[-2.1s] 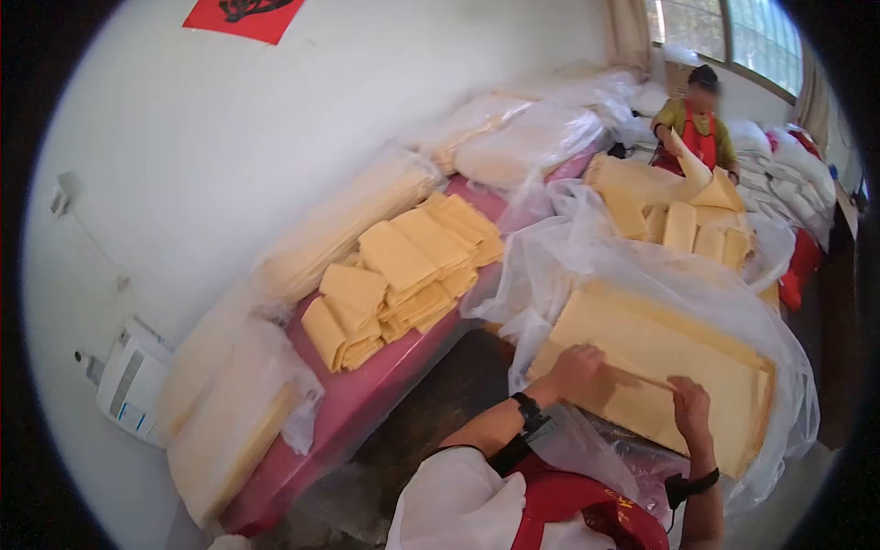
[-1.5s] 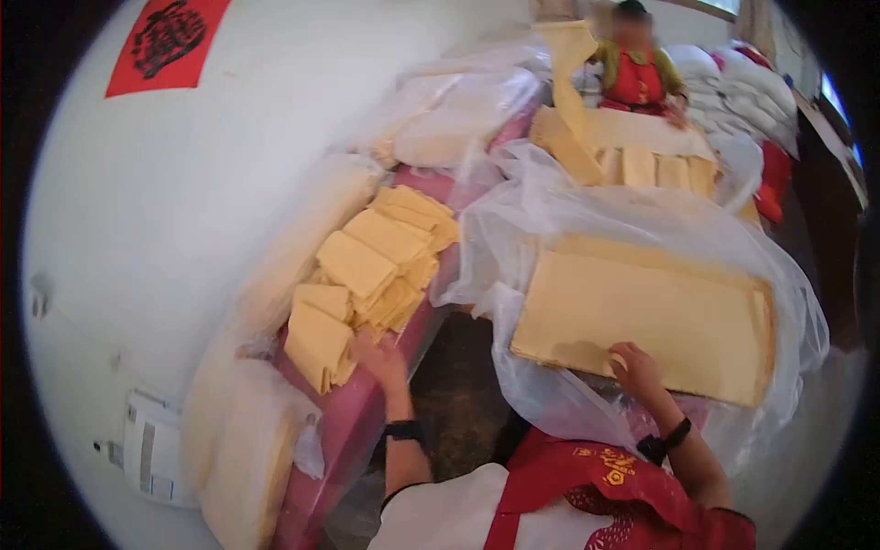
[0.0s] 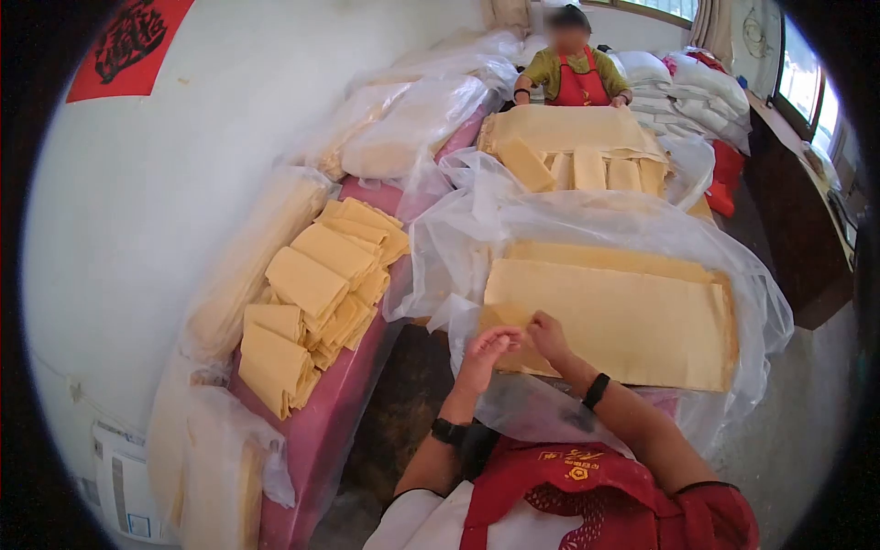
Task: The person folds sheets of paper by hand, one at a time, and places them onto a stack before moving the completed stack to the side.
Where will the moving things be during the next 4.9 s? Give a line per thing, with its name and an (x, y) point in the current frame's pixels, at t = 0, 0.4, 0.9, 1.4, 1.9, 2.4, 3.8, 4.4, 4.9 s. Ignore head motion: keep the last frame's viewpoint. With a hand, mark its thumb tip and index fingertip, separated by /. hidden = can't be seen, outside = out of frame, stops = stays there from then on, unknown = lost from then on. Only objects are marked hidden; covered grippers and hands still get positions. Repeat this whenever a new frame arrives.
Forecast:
yellow paper sheet: (602, 323) (619, 302) (661, 317) (670, 317) (695, 299) (671, 302) (570, 301) (553, 300) (578, 334)
left hand: (501, 334)/(510, 328) (538, 340)/(541, 320) (620, 343)/(629, 314) (619, 324)/(614, 289) (663, 307)/(672, 278) (610, 300)/(621, 266) (547, 350)/(549, 350) (541, 360)/(542, 334) (535, 324)/(532, 312)
right hand: (526, 331)/(527, 329) (645, 335)/(646, 338) (670, 377)/(670, 381) (669, 381)/(664, 382) (643, 349)/(646, 333) (685, 311)/(700, 298) (604, 344)/(604, 319) (587, 345)/(583, 331) (623, 333)/(625, 330)

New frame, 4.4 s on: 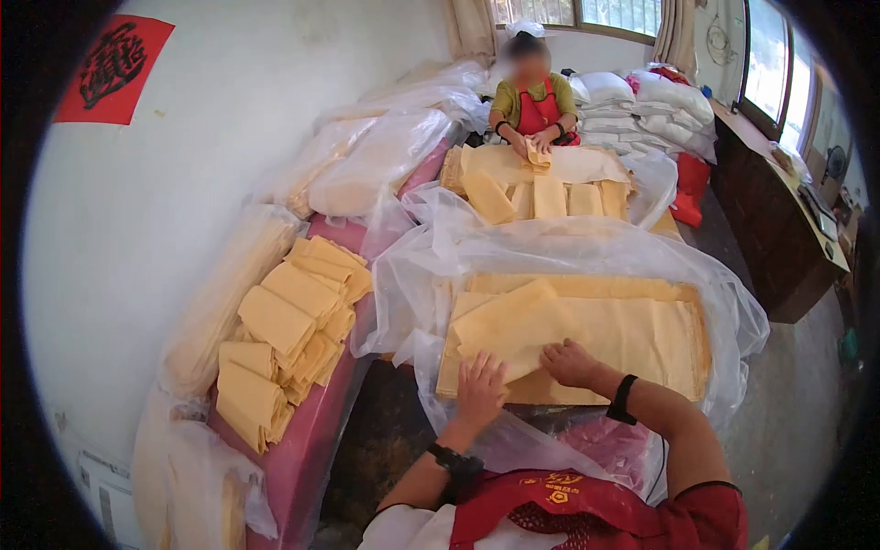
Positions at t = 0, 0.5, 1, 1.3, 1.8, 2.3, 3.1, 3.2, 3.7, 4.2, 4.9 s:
yellow paper sheet: (514, 330) (541, 362) (539, 364) (528, 367) (413, 346) (246, 381) stops
left hand: (504, 389)/(503, 364) (498, 354)/(495, 342) (554, 370)/(556, 343) (517, 362)/(504, 331) (380, 375)/(376, 359) (389, 369)/(381, 356) (455, 353)/(446, 347) (453, 348)/(446, 342) (457, 320)/(453, 313) (457, 306)/(456, 305) (468, 300)/(470, 296)
right hand: (551, 371)/(546, 358) (587, 356)/(590, 353) (569, 358)/(576, 337) (551, 385)/(558, 344) (562, 326)/(558, 311) (538, 396)/(536, 382) (566, 394)/(566, 370) stops

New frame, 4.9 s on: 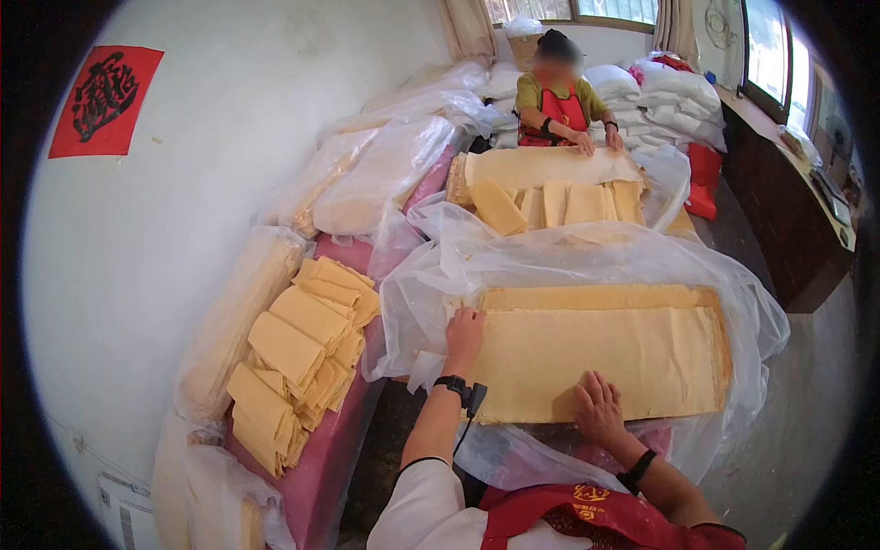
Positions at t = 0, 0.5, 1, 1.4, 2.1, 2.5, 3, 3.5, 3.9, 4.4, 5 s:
yellow paper sheet: (594, 360) (594, 357) (586, 362) (587, 363) (586, 363) (586, 362) (609, 361) (633, 358) (635, 357) (643, 359) (616, 349)
left hand: (479, 320)/(482, 315) (479, 324)/(477, 316) (482, 343)/(480, 332) (479, 336)/(476, 332) (476, 347)/(475, 331) (483, 384)/(474, 381) (519, 353)/(528, 348) (566, 369)/(561, 337) (587, 367)/(591, 337) (598, 369)/(597, 346) (544, 368)/(551, 343)
right hand: (580, 414)/(581, 388) (561, 388)/(564, 375) (498, 330)/(500, 335) (486, 341)/(493, 342) (503, 338)/(500, 339) (509, 334)/(503, 334) (537, 385)/(546, 379) (627, 391)/(621, 392) (616, 406)/(609, 407) (584, 443)/(583, 430) (670, 392)/(690, 367)

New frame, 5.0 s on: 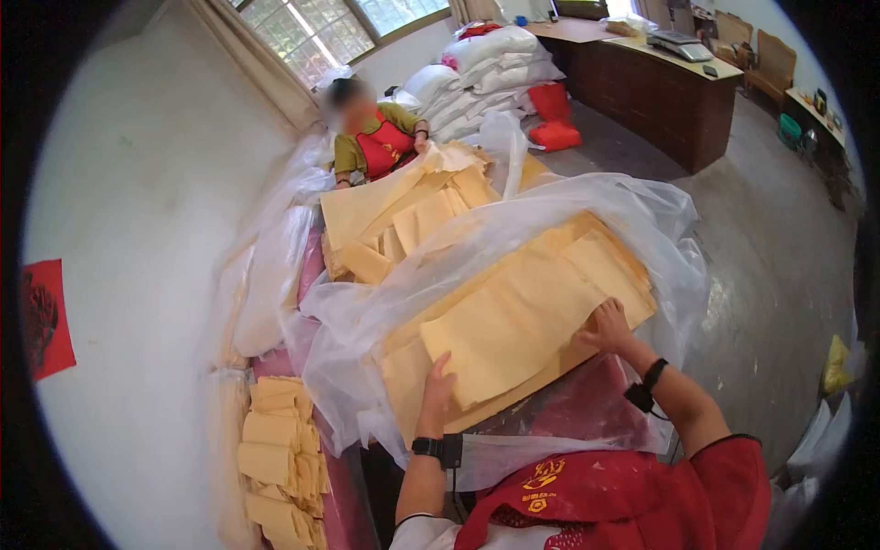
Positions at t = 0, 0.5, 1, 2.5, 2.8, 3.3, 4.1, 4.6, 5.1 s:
yellow paper sheet: (523, 319) (494, 324) (464, 352) (471, 364) (473, 363) (466, 367) (271, 510) stops
left hand: (453, 376)/(449, 353) (444, 385)/(438, 371) (434, 381)/(418, 373) (474, 365)/(466, 343) (487, 363)/(480, 340) (441, 363)/(430, 348) (273, 516)/(269, 522) (410, 422)/(402, 418) (404, 418)/(398, 419)
right hand: (582, 331)/(587, 298) (553, 296)/(552, 299) (490, 399)/(470, 383) (508, 352)/(510, 345) (510, 351)/(511, 337) (505, 376)/(491, 351) (458, 406)/(443, 397) (496, 411)/(486, 397) (491, 414)/(481, 403)

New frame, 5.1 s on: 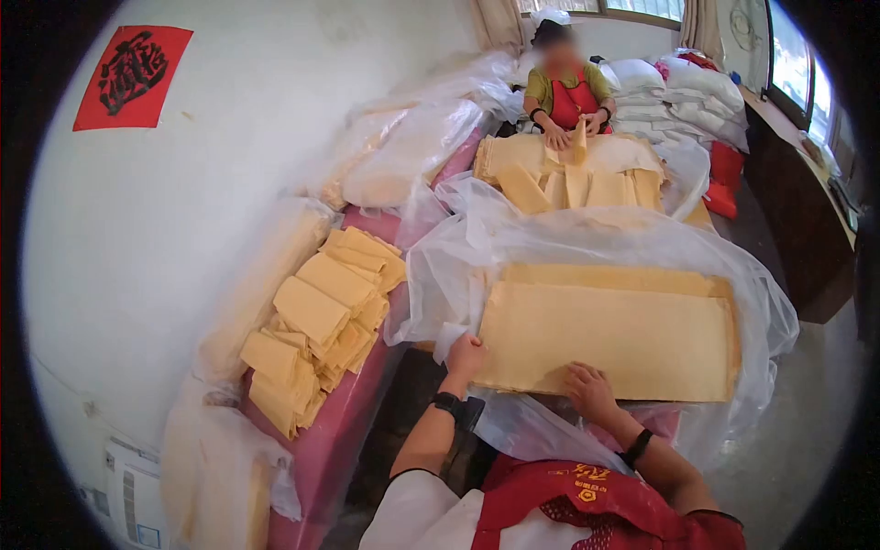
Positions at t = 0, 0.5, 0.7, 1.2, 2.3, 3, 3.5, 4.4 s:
yellow paper sheet: (605, 338) (598, 338) (602, 339) (614, 335) (681, 333) (711, 325) (715, 314) (619, 336)
left hand: (484, 348)/(476, 346) (483, 340)/(479, 339) (487, 349)/(482, 343) (546, 322)/(556, 316) (593, 353)/(588, 337) (634, 311)/(640, 301) (601, 282)/(606, 270) (526, 347)/(525, 329)
right hand: (571, 395)/(569, 380) (585, 376)/(582, 367) (601, 361)/(600, 353) (572, 368)/(579, 346) (624, 382)/(614, 386) (685, 361)/(692, 343) (704, 350)/(706, 329) (667, 381)/(668, 375)

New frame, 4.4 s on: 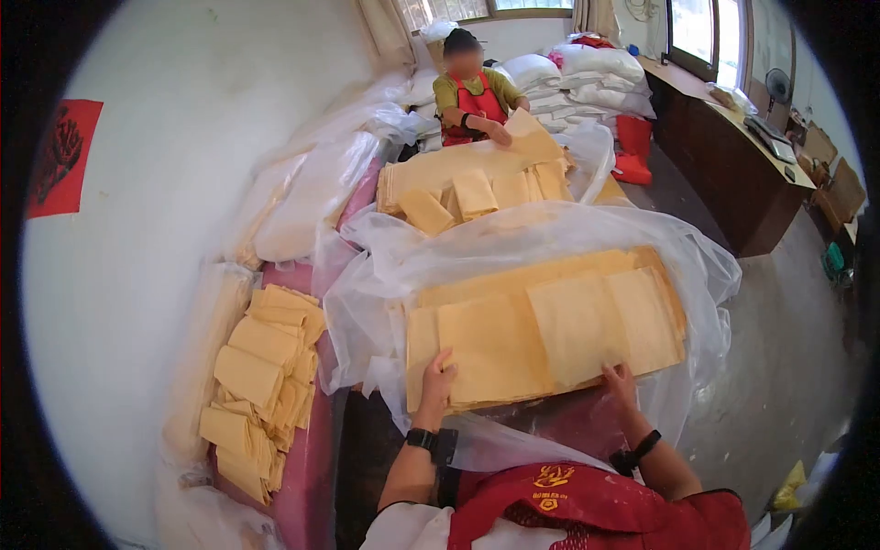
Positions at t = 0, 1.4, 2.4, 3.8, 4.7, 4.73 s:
yellow paper sheet: (539, 337) (500, 338) (487, 344) (228, 424) stops
left hand: (457, 366)/(452, 349) (512, 352)/(508, 323) (472, 373)/(469, 353) (419, 378)/(409, 379) (415, 384)/(412, 381) (415, 385)/(411, 381)
right hand: (610, 362)/(612, 355) (542, 340)/(546, 347) (543, 354)/(530, 345) (525, 396)/(523, 385) stops

